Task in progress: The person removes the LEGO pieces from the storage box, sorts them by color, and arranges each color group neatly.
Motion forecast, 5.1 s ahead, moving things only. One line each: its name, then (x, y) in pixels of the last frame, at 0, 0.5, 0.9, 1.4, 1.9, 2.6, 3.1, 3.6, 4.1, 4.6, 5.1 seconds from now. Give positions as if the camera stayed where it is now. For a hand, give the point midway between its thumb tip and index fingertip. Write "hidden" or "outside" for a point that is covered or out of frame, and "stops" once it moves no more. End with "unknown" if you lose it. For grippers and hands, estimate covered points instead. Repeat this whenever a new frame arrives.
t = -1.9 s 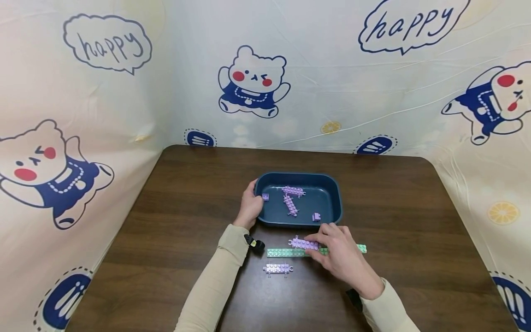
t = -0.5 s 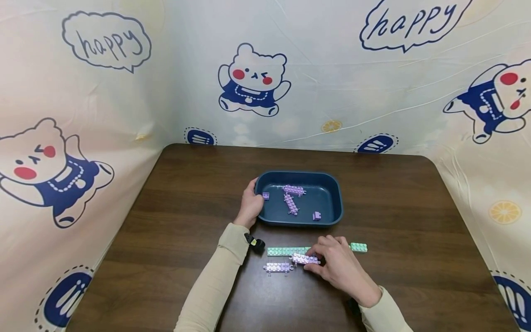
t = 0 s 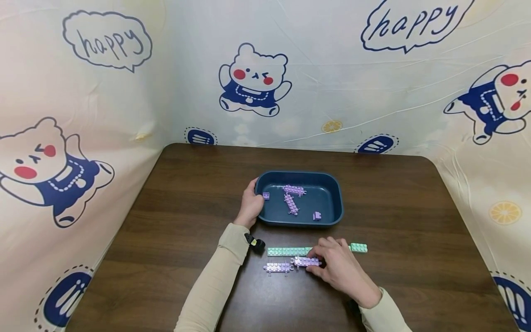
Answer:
right hand: (301, 266) (301, 267) (300, 268) (300, 268) (301, 268) (302, 269) (301, 269) (301, 270) (300, 270) (303, 265) (314, 215)

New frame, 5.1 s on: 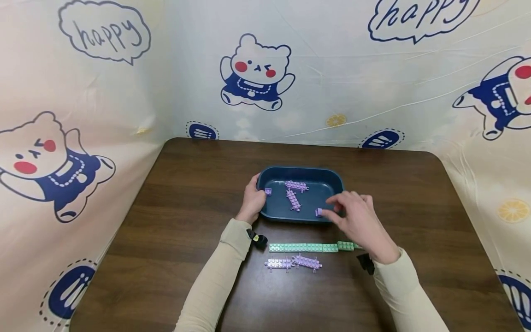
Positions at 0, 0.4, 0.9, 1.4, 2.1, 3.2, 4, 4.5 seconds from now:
long purple LEGO piece: (296, 185) (296, 185) (296, 185) (297, 186) (298, 187) (304, 190) (307, 185) (313, 186)
right hand: (316, 212) (305, 187) (298, 186) (294, 189) (295, 190) (302, 191) (305, 187) (312, 190)

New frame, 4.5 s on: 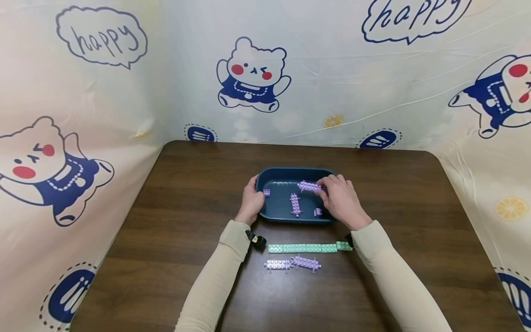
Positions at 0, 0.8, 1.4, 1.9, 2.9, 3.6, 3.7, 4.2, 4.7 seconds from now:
long purple LEGO piece: (310, 186) (321, 200) (328, 214) (333, 226) (339, 242) (340, 252) (339, 253) (338, 258) (337, 261)
right hand: (309, 190) (321, 205) (328, 218) (333, 230) (341, 246) (340, 256) (340, 258) (338, 262) (337, 264)

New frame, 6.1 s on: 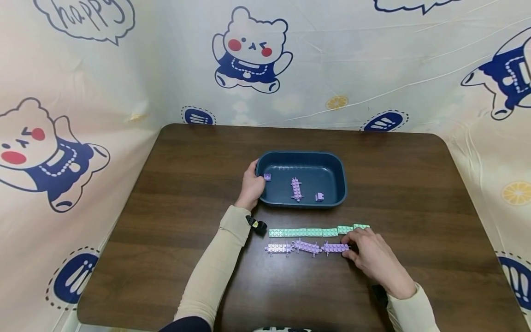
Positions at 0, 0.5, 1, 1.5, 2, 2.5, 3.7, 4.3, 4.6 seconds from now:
small square purple LEGO brick: (319, 196) (319, 196) (319, 196) (319, 197) (319, 198) (320, 192) (339, 195) (354, 218) (355, 223)
right hand: (335, 249) (356, 223) (319, 187) (306, 194) (310, 199) (311, 194) (328, 201) (342, 223) (343, 229)

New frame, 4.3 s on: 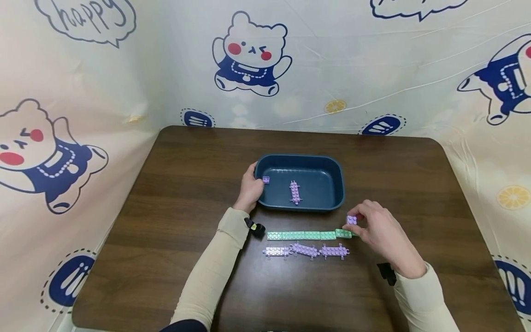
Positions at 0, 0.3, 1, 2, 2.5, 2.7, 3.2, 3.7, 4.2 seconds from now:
small square purple LEGO brick: (352, 220) (353, 226) (358, 246) (355, 249) stops
right hand: (340, 225) (342, 231) (347, 250) (344, 255) (344, 256) (344, 256) (343, 255) (354, 229) (306, 187)

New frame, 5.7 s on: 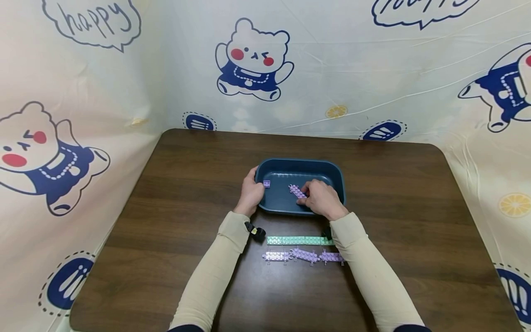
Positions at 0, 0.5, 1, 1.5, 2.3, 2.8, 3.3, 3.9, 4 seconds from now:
long purple LEGO piece: (298, 193) (305, 188) (325, 193) (349, 207) (378, 236) (384, 251) (381, 255) (378, 252) (378, 251)
right hand: (292, 198) (301, 192) (321, 197) (348, 214) (376, 239) (384, 254) (378, 258) (375, 255) (374, 254)

